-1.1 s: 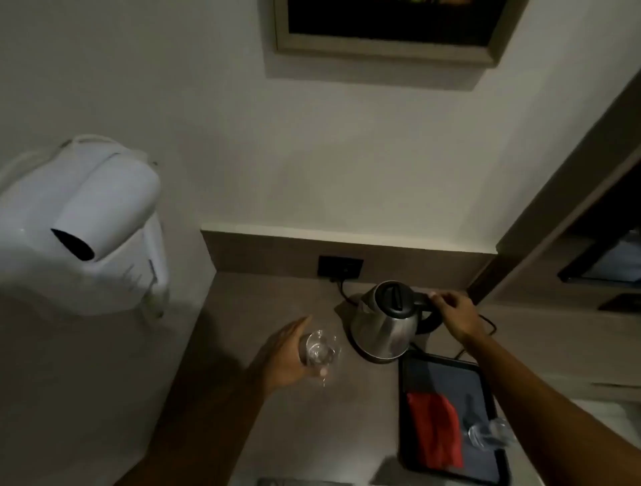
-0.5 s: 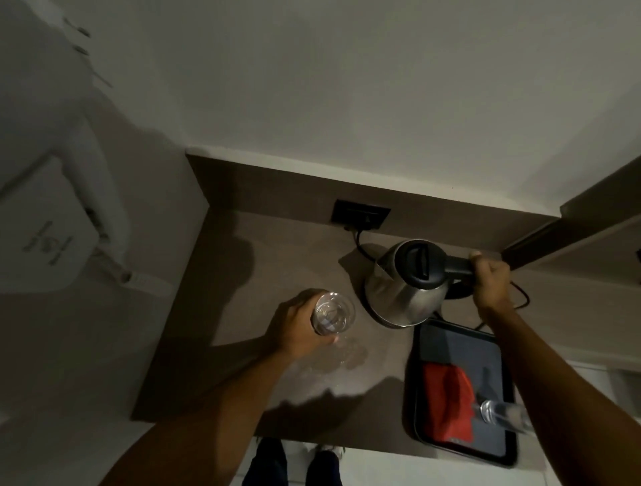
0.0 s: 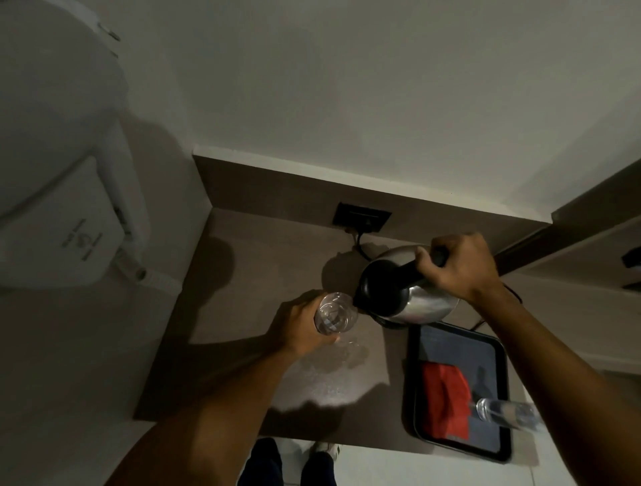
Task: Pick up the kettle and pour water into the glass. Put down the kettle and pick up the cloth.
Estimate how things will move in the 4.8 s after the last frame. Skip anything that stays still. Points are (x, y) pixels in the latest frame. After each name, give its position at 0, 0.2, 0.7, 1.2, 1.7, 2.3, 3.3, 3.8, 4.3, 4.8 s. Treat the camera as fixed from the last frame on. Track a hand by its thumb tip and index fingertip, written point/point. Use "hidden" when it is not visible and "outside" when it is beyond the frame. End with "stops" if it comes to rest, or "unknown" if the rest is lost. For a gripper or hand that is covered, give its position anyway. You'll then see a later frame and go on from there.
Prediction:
stainless steel electric kettle: (406, 288) (405, 286) (415, 283) (426, 281) (424, 283) (407, 290) (419, 285) stops
red cloth: (446, 400) (446, 400) (446, 400) (446, 400) (446, 400) (446, 400) (446, 400) (446, 400) (440, 387) (422, 365)
left hand: (342, 336)/(328, 291) (342, 336)/(328, 291) (343, 338)/(329, 292) (343, 341)/(331, 295) (342, 339)/(328, 293) (341, 339)/(330, 293) (343, 337)/(331, 293) (343, 340)/(330, 294) (341, 343)/(329, 295) (280, 338)/(272, 305)
right hand: (418, 248)/(436, 270) (408, 251)/(432, 270) (412, 244)/(443, 262) (416, 238)/(453, 255) (414, 240)/(451, 257) (426, 254)/(436, 275) (483, 261)/(475, 271) (493, 267)/(484, 266) (427, 387)/(442, 367) (415, 369)/(424, 352)

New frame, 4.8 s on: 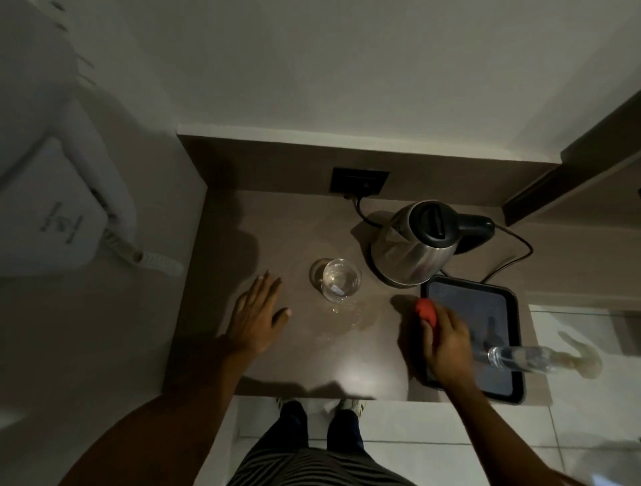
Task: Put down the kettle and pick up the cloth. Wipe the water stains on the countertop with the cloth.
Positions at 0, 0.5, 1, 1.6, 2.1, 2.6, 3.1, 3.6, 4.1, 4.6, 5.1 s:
red cloth: (431, 321) (357, 324) (371, 307) (308, 345) (289, 339) (358, 316) (376, 312) (335, 332) (291, 333) (351, 326) (369, 303)
left hand: (289, 308)/(278, 277) (257, 316)/(261, 294) (257, 317)/(260, 292) (257, 316)/(261, 294) (254, 318)/(260, 297) (254, 319)/(259, 299) (260, 324)/(259, 299) stops
right hand: (423, 324)/(432, 307) (343, 326)/(361, 313) (365, 323)/(371, 298) (307, 360)/(301, 337) (276, 358)/(286, 327) (345, 321)/(364, 304) (368, 322)/(380, 301) (330, 344)/(329, 322) (290, 351)/(293, 323) (340, 338)/(355, 318) (361, 312)/(372, 291)

